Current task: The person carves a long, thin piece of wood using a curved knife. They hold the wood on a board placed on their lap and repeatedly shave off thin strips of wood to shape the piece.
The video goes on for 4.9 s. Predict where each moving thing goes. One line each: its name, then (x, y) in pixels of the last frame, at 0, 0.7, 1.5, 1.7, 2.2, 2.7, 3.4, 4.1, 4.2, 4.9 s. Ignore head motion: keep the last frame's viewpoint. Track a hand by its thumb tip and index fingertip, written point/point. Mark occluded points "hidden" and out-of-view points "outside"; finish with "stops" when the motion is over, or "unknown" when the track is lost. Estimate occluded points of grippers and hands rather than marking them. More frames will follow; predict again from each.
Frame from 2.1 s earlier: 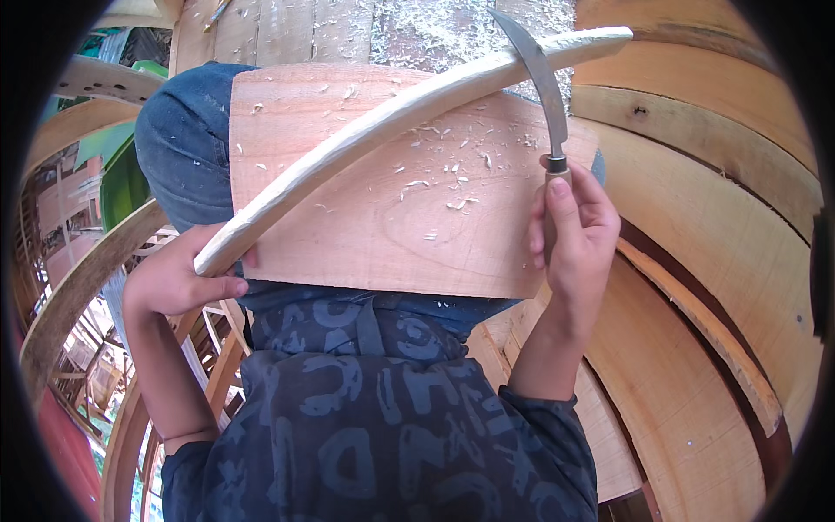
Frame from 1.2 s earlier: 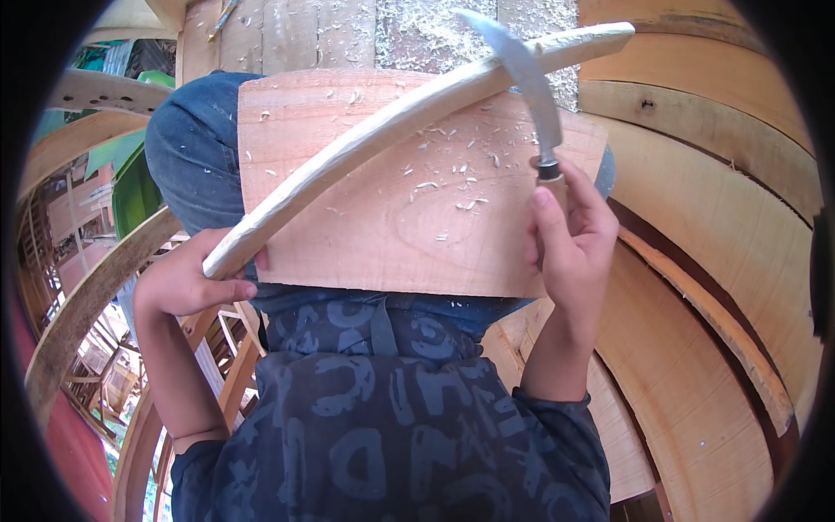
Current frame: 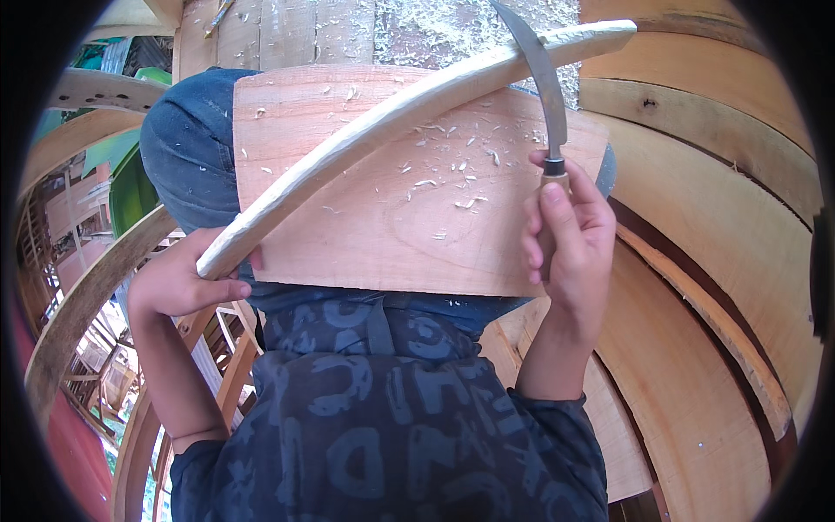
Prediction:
long pale wooden stick: (391, 115) (395, 121) (389, 115) (388, 116) (386, 110) (364, 124) (388, 106) (392, 108) (389, 109) (396, 116)
curved knife: (551, 95) (554, 100) (552, 97) (562, 95) (448, 126) (427, 131) (566, 82) (530, 92) (537, 88) (602, 91)
right hand: (533, 190)/(510, 164) (543, 180)/(520, 161) (535, 177)/(560, 150) (541, 179)/(560, 150) (480, 213)/(481, 181) (522, 175)/(523, 152) (557, 159)/(569, 139) (541, 172)/(533, 141) (552, 164)/(544, 135) (586, 158)/(603, 139)

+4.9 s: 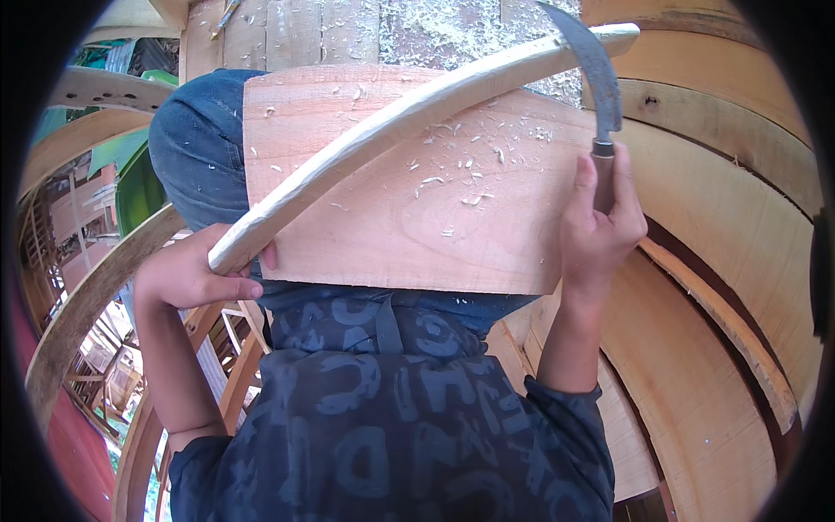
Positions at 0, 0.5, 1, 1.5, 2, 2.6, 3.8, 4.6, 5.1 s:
curved knife: (604, 89) (495, 99) (454, 122) (572, 79) (524, 97) (588, 86) (572, 70) (582, 76) (583, 70)
right hand: (590, 155)/(606, 136) (549, 173)/(548, 148) (542, 167)/(547, 142) (573, 151)/(582, 135) (543, 179)/(547, 158) (598, 148)/(590, 137) (564, 144)/(566, 130) (570, 153)/(577, 141) (567, 138)/(569, 136)

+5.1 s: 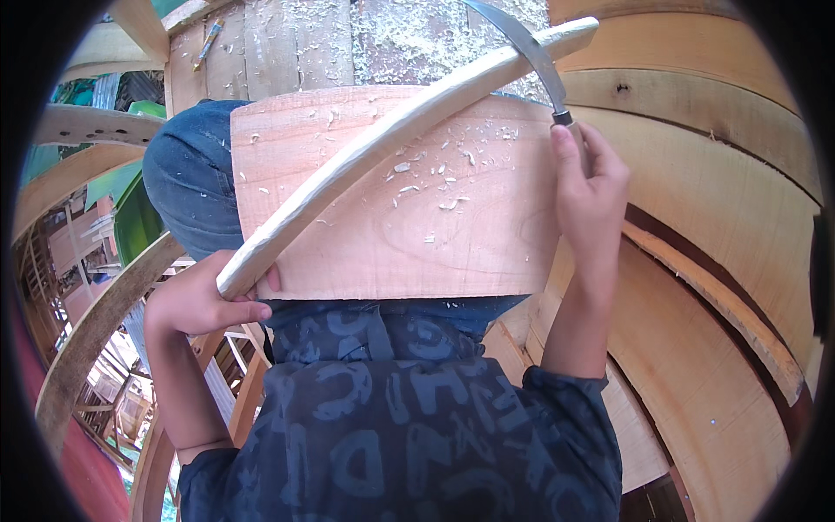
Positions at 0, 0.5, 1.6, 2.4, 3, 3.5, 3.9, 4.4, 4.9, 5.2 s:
long pale wooden stick: (389, 132) (395, 135) (387, 169) (423, 133) (431, 137) (437, 133) (440, 132) (440, 126) (429, 119) (432, 111)
curved knife: (544, 68) (556, 77) (400, 152) (427, 205) (431, 202) (429, 208) (587, 100) (518, 116) (519, 93) (400, 171)
left hand: (268, 321)/(270, 285) (272, 313)/(275, 279) (314, 313)/(294, 302) (350, 305)/(341, 274) (351, 305)/(336, 272) (350, 305)/(334, 275) (348, 310)/(334, 280) (348, 303)/(328, 274) (337, 290)/(318, 264) (330, 288)/(313, 259)
right hand: (535, 136)/(538, 133) (532, 151)/(539, 149) (430, 215)/(438, 196) (451, 223)/(495, 233) (451, 209)/(509, 222) (440, 221)/(507, 233) (558, 134)/(595, 180) (515, 139)/(566, 178) (510, 125)/(549, 169) (417, 190)/(474, 203)

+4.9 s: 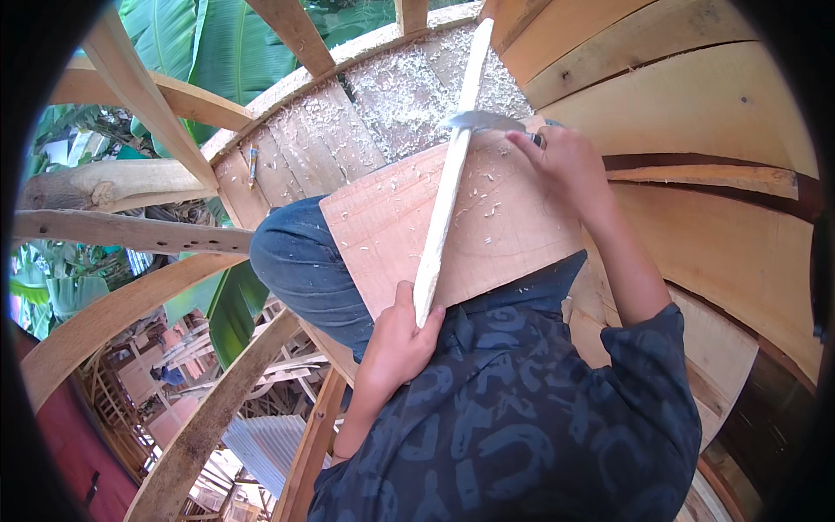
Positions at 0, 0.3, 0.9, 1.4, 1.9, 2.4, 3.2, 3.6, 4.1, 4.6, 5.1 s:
curved knife: (501, 123) (451, 208) (539, 102) (492, 148) (473, 185) (469, 216) (541, 87) (471, 175) (482, 194) (485, 187) (485, 178)
left hand: (437, 309)/(416, 297) (432, 309)/(411, 295) (427, 309)/(410, 298) (433, 307)/(412, 297) (433, 310)/(410, 301) (437, 310)/(411, 303) (440, 316)/(413, 304) (445, 312)/(412, 306) (426, 308)/(391, 302) stops
right hand: (506, 148)/(547, 164) (468, 215)/(510, 212) (534, 124)/(563, 153) (501, 163)/(537, 174) (488, 202)/(528, 203) (488, 216)/(531, 211) (552, 105)/(576, 139) (495, 172)/(537, 177) (496, 200)/(539, 201) (501, 188)/(545, 193) (502, 180)/(544, 188)

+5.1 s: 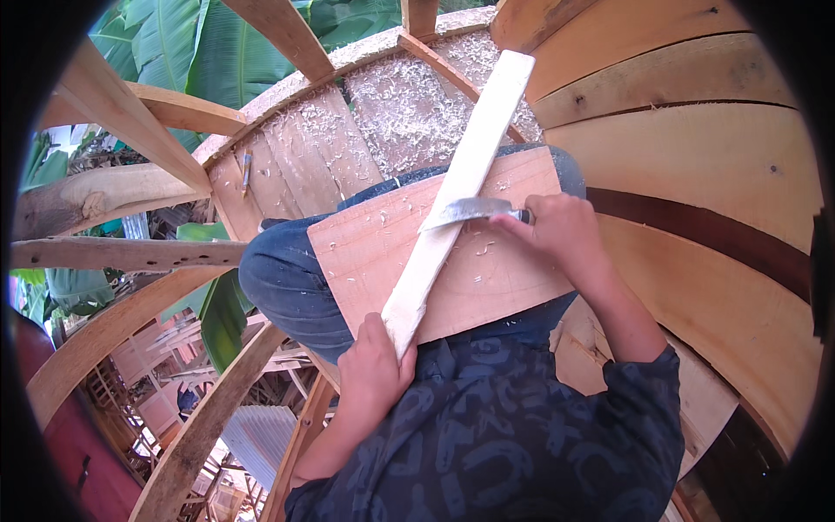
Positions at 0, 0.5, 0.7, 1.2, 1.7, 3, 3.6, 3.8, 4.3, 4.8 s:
long pale wooden stick: (458, 196) (449, 202) (443, 199) (339, 167) (311, 176) (442, 211) (446, 211) (444, 214) (427, 217) (419, 220)
curved knife: (481, 207) (490, 185) (546, 143) (573, 166) (550, 166) (464, 245) (483, 215) (500, 142) (503, 128) (489, 153)
left hand: (411, 342)/(381, 329) (406, 340)/(375, 327) (390, 346)/(363, 331) (379, 350)/(346, 317) (356, 347)/(320, 312) (423, 354)/(386, 344) (426, 357)/(389, 345) (424, 357)/(386, 344) (391, 372)/(362, 352) (389, 384)/(373, 353)
right hand: (499, 213)/(543, 220) (510, 191)/(551, 202) (554, 166)/(579, 193) (542, 208)/(573, 218) (523, 205)/(553, 215) (477, 255)/(521, 247) (509, 210)/(549, 215) (509, 169)/(548, 188) (508, 156)/(548, 180) (492, 177)/(537, 185)

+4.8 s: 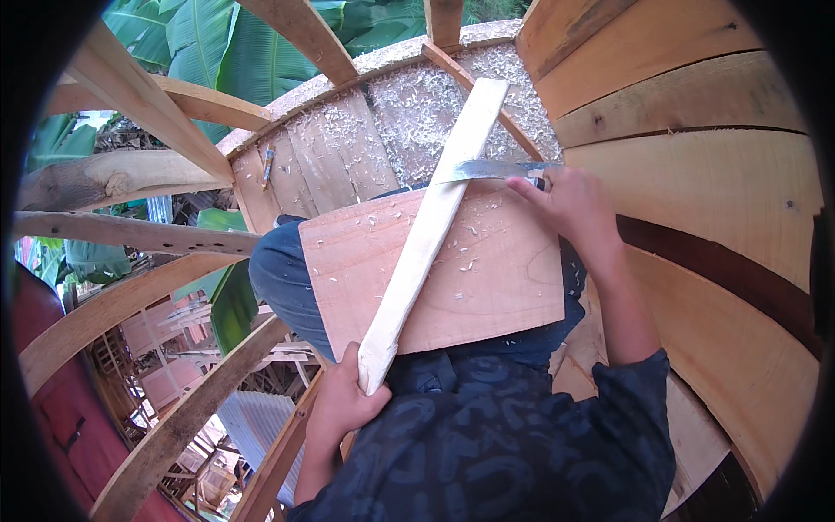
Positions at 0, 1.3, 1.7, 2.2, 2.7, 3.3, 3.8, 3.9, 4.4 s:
long pale wooden stick: (429, 230) (423, 230) (423, 231) (429, 239) (438, 240) (440, 256) (450, 250) (447, 251) (454, 252)
curved knife: (502, 170) (480, 184) (465, 190) (479, 188) (454, 255) (465, 233) (474, 211) (483, 200) (479, 217)
left hand: (381, 386)/(370, 354) (374, 393)/(376, 349) (375, 398)/(379, 349) (381, 408)/(385, 358) (389, 409)/(397, 366) (393, 409)/(401, 365) stops
right hand: (503, 193)/(549, 206) (490, 202)/(539, 212) (477, 216)/(524, 219) (483, 208)/(534, 208) (479, 238)/(529, 231) (497, 214)/(544, 217) (486, 227)/(539, 228) (506, 199)/(556, 207) (498, 216)/(545, 220)

